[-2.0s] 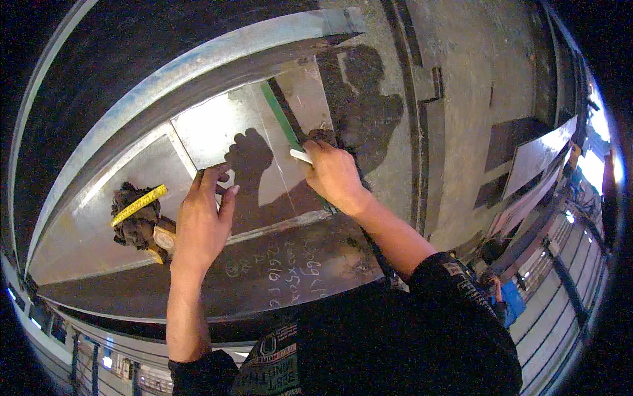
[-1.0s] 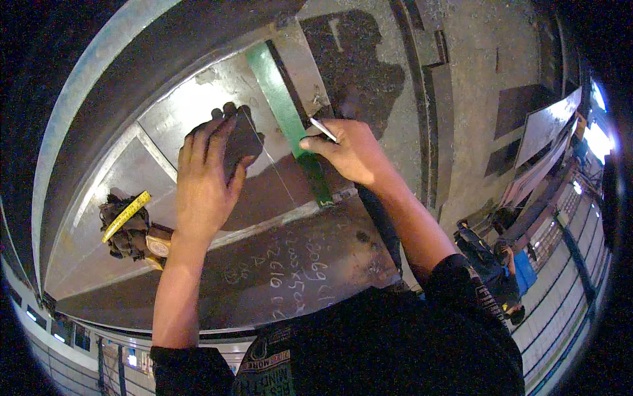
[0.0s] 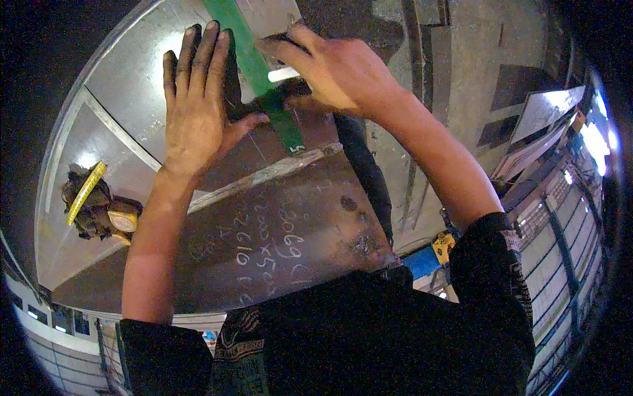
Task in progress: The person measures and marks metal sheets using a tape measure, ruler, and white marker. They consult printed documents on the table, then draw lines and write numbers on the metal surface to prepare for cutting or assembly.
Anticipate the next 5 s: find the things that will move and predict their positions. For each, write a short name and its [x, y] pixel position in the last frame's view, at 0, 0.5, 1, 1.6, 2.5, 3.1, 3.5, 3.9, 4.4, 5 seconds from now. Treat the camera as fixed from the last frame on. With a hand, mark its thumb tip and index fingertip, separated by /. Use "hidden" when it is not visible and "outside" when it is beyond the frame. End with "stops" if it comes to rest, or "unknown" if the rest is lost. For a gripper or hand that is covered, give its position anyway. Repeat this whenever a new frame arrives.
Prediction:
green ruler: [257, 73] [261, 75] [265, 73] [262, 74] [262, 69] [257, 58] stops
white chalk marker: [285, 73] [286, 61] [292, 51] [284, 52] [287, 51] [288, 62] stops
left hand: [258, 116]/[228, 31] [267, 113]/[242, 25] [272, 113]/[240, 24] [269, 112]/[238, 23] [262, 113]/[232, 25] unknown
right hand: [296, 96]/[269, 44] [304, 89]/[277, 33] [302, 88]/[283, 27] [296, 87]/[274, 20] [297, 90]/[269, 25] [301, 96]/[269, 32] [301, 98]/[267, 28] stops

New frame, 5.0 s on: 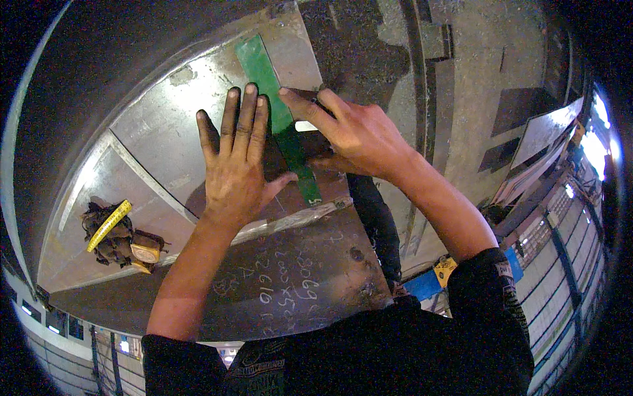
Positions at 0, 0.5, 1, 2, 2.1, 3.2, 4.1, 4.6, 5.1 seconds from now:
white chalk marker: [308, 126] [306, 121] [306, 120] [305, 122] [305, 123] [275, 59] [320, 189] [327, 206] [345, 194]
left hand: [289, 179]/[262, 97] [285, 175]/[262, 94] [283, 174]/[261, 93] [293, 169]/[267, 94] [292, 167]/[268, 95] [291, 159]/[274, 95] [291, 160]/[265, 89] [293, 162]/[267, 90] [274, 110]/[238, 72]
right hand: [325, 160]/[289, 94] [319, 154]/[287, 92] [318, 151]/[287, 91] [323, 155]/[291, 93] [323, 156]/[291, 92] [290, 96]/[301, 80] [335, 220]/[333, 197] [337, 231]/[342, 213] [363, 215]/[371, 196]

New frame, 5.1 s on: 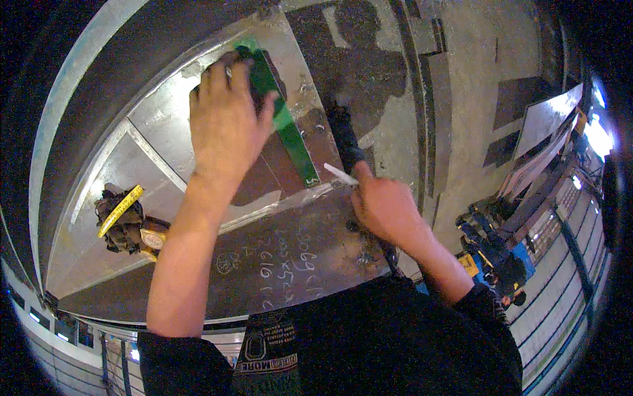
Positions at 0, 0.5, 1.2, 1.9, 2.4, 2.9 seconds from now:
green ruler: [282, 112] [288, 109] [161, 202] [194, 218] [188, 230] [188, 230]
white chalk marker: [341, 174] [356, 157] [430, 119] [331, 117] [315, 135] [332, 74]
left hand: [272, 96]/[240, 66] [275, 81]/[237, 75] [155, 208]/[137, 190] [198, 204]/[192, 203] [176, 277]/[168, 273] [190, 296]/[191, 293]
right hand: [360, 193]/[366, 176] [371, 173]/[378, 156] [445, 123]/[442, 105] [343, 126]/[332, 105] [329, 135]/[321, 120] [352, 78]/[346, 62]

